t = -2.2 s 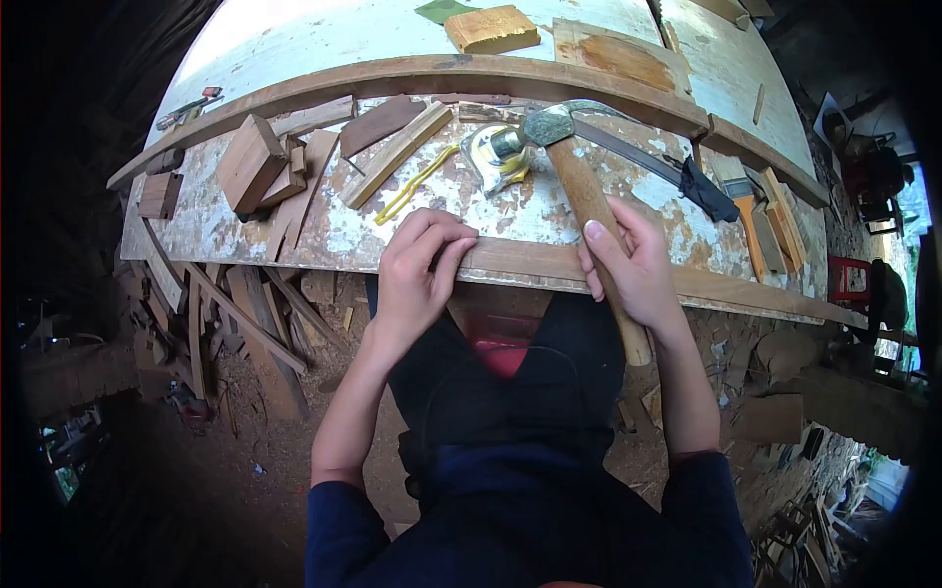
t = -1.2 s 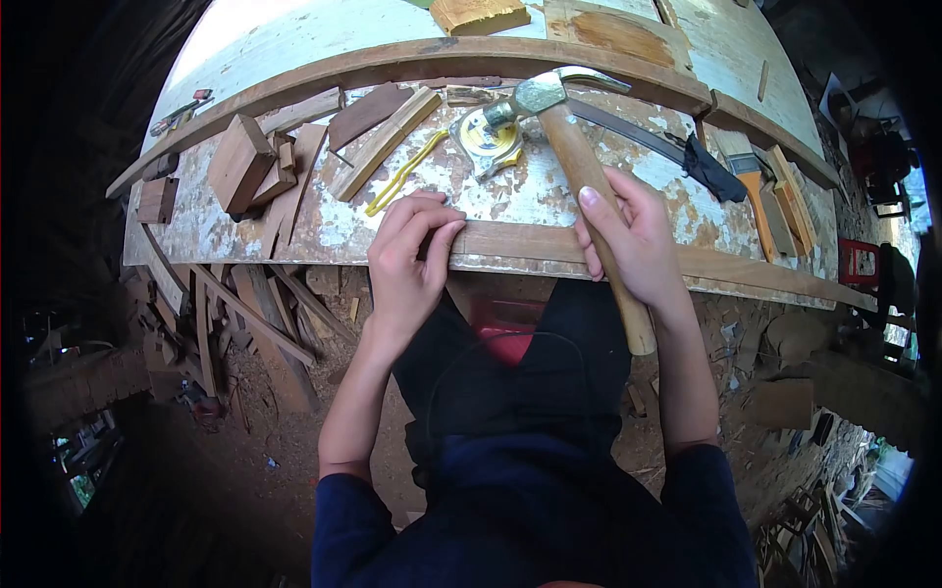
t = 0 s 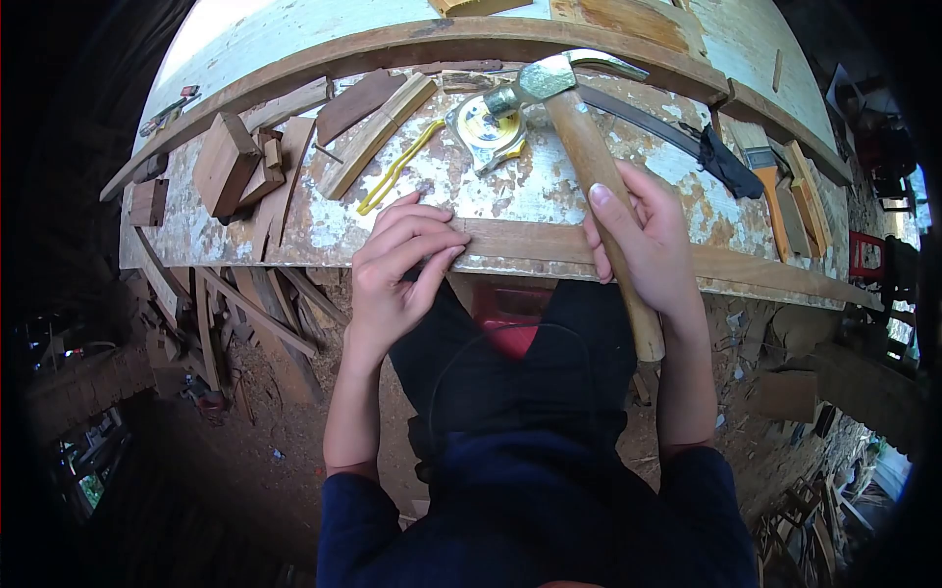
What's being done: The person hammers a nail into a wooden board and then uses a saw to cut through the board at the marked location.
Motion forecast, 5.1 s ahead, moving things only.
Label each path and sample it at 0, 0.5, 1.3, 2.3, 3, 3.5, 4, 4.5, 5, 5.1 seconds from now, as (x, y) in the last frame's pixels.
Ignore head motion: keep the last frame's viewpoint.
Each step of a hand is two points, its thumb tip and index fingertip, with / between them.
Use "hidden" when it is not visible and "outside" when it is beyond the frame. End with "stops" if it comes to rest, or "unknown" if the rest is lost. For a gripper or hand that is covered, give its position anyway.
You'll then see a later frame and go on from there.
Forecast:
claw hammer with wooden handle: (590, 162) (590, 163) (565, 267) (552, 280) (576, 177) (591, 170) stops
long thin wooden strip: (648, 254) (647, 254) (639, 270) (648, 264) (663, 258) (670, 260) stops
small metal nail: hidden (475, 244) (458, 255) (456, 253) hidden hidden (468, 237) (466, 221) (401, 199) hidden
left hand: (454, 247)/(461, 237) (460, 251)/(471, 235) (453, 254)/(426, 179) (455, 254)/(421, 174) (461, 249)/(455, 246) (455, 248)/(458, 246) (456, 248)/(454, 245) (452, 222)/(454, 215) (391, 209)/(389, 189) (403, 211)/(396, 181)
right hand: (592, 189)/(574, 174) (591, 190)/(574, 170) (583, 327)/(592, 268) (583, 328)/(584, 275) (581, 219)/(569, 187) (588, 203)/(574, 183) stops

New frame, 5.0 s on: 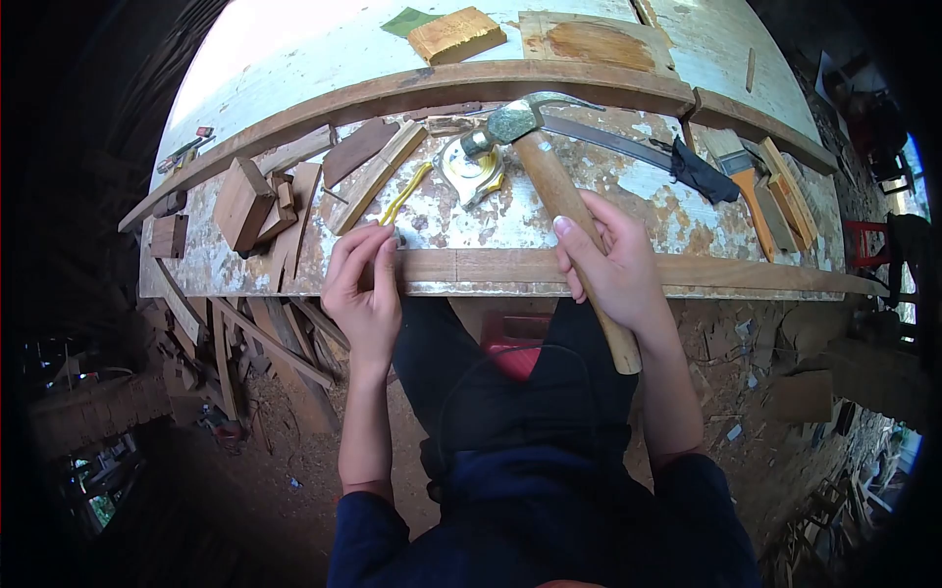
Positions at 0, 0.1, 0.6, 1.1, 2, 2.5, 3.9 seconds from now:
claw hammer with wooden handle: (559, 194) (558, 194) (616, 209) (688, 155) (674, 97) (706, 101) (706, 101)
long thin wooden strip: (648, 269) (648, 269) (642, 294) (633, 295) (668, 301) (682, 312) (731, 316)
hand saw with black handle: (652, 157) (652, 157) (652, 157) (652, 157) (652, 157) (650, 160) (600, 344)
left hand: (389, 243)/(386, 226) (400, 244)/(393, 218) (425, 318)/(431, 290) (427, 318)/(426, 303) (413, 340)/(403, 319) (419, 354)/(402, 316) (577, 358)/(563, 390)
right hand: (556, 223)/(546, 211) (557, 223)/(546, 211) (621, 249)/(598, 223) (674, 209)/(680, 172) (696, 183)/(709, 167) (715, 207)/(725, 188) (600, 423)/(610, 410)

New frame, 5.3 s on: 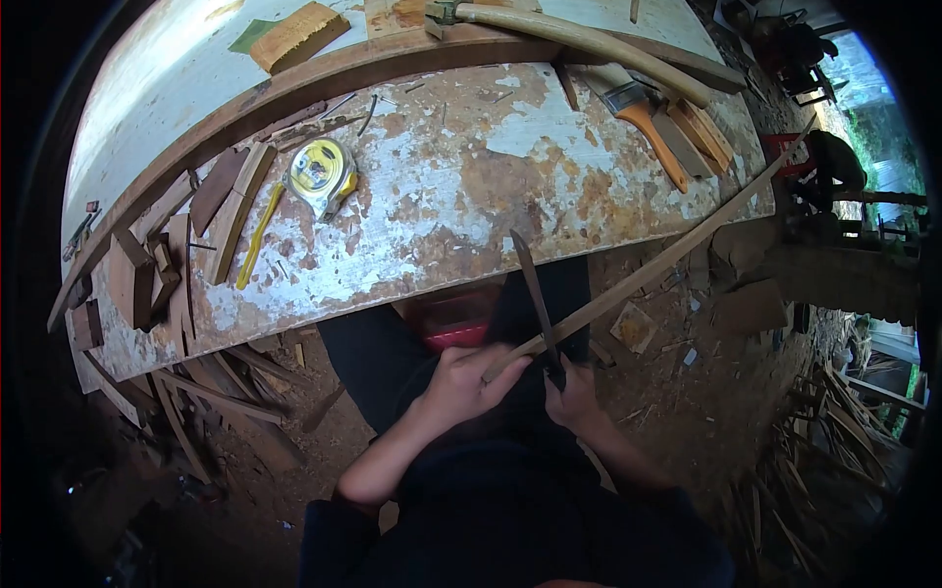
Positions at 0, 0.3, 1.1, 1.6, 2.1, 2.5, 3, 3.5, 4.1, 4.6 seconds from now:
long thin wooden strip: (662, 262) (672, 257) (677, 248) (664, 251) (670, 250) (672, 248) (678, 253) (675, 255) (671, 248) (668, 246)
hand saw with black handle: (543, 319) (528, 318) (544, 334) (547, 339) (540, 320) (538, 329) (548, 328) (537, 326) stops
left hand: (526, 371)/(521, 362) (527, 366)/(522, 356) (529, 358)/(525, 345) (523, 355)/(520, 340) (526, 358)/(516, 341) (520, 353)/(508, 337) (524, 352)/(512, 336) (526, 356)/(513, 346) stops
right hand: (541, 387)/(549, 362) (535, 376)/(544, 348) (543, 369)/(546, 354) (540, 365)/(543, 348) (538, 361)/(542, 340) (544, 358)/(548, 337) (545, 348)/(545, 332) (537, 350)/(539, 327) (533, 347)/(532, 336) (533, 348)/(532, 339)

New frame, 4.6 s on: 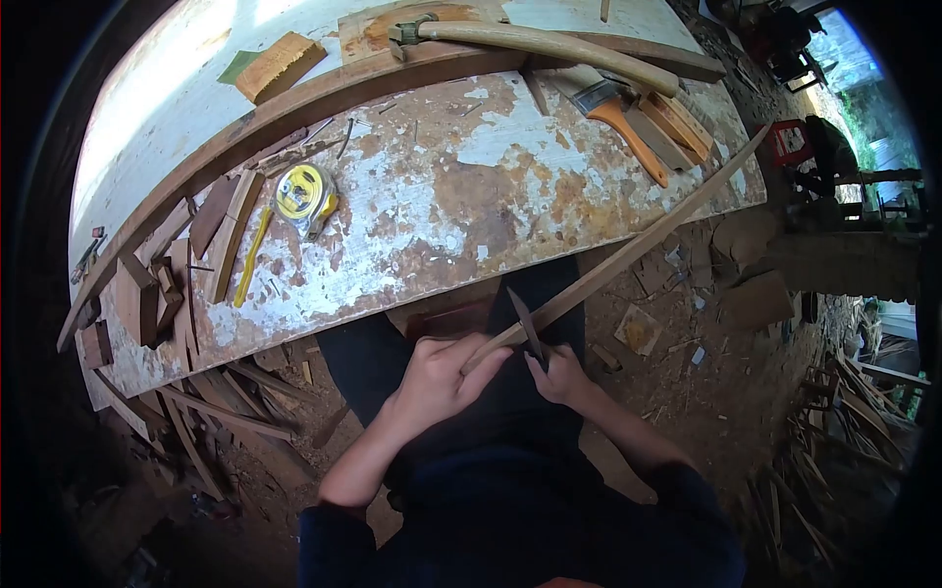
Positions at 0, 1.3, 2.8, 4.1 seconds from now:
long thin wooden strip: (645, 241) (625, 237) (631, 217) (620, 235)
hand saw with black handle: (530, 329) (528, 307) (525, 312) (519, 326)
left hand: (506, 355)/(500, 346) (500, 360)/(492, 352) (492, 361)/(479, 352) (473, 361)/(467, 313)
right hand: (524, 354)/(523, 345) (518, 358)/(514, 339) (510, 349)/(505, 329) (522, 341)/(519, 332)

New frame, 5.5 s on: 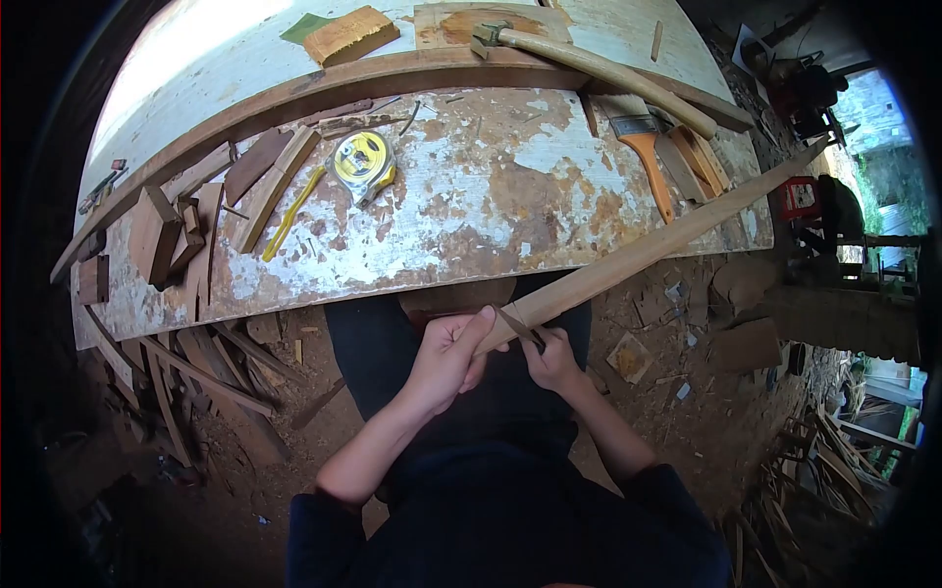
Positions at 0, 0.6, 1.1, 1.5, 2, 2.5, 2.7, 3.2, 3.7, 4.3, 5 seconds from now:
hand saw with black handle: (524, 331) (522, 314) (519, 313) (533, 315) (543, 313) (540, 313) (551, 332) (558, 331) (564, 327) (556, 337) (562, 338)
left hand: (488, 312)/(503, 347) (501, 345)/(501, 297) (496, 338)/(493, 322) (508, 359)/(503, 341) (515, 350)/(510, 330) (517, 334)/(515, 315) (527, 344)/(528, 324) (530, 351)/(525, 329) stops
right hand: (519, 344)/(516, 323) (512, 360)/(505, 355) (522, 386)/(523, 367) (526, 381)/(529, 367) (528, 368)/(529, 356) (529, 356)/(528, 347) (530, 355)/(528, 347) (525, 355)/(524, 348) (526, 354)/(523, 341) stops

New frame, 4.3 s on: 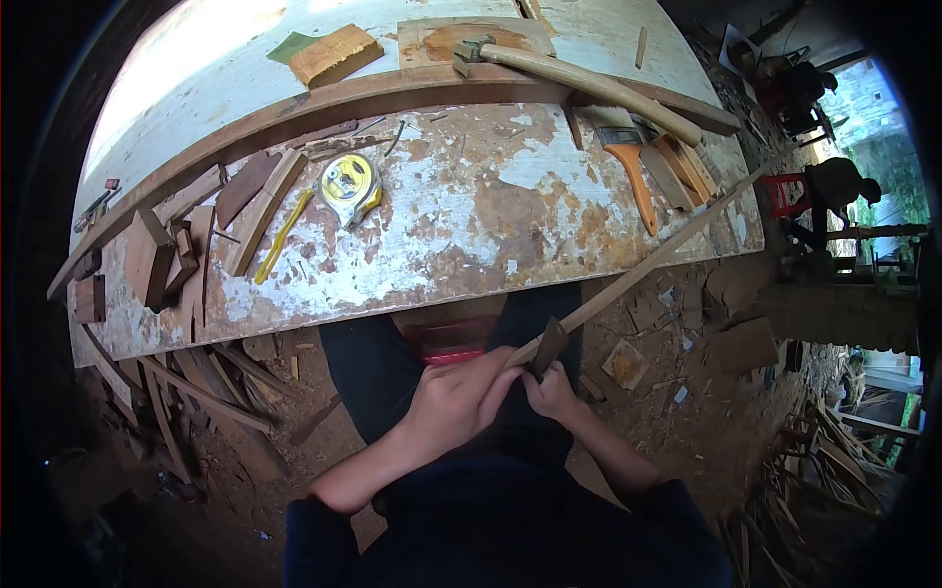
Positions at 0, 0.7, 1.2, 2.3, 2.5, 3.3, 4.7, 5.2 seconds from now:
left hand: (516, 370)/(514, 348) (520, 372)/(518, 350) (517, 373)/(518, 351) (502, 373)/(499, 350) (507, 374)/(503, 350) (498, 369)/(499, 347) (499, 381)/(503, 344) (505, 362)/(515, 370)
right hand: (519, 364)/(516, 356) (516, 360)/(513, 351) (515, 364)/(511, 340) (507, 368)/(505, 357) (510, 364)/(506, 353) (510, 359)/(505, 347) (515, 369)/(510, 365) (530, 397)/(537, 376)

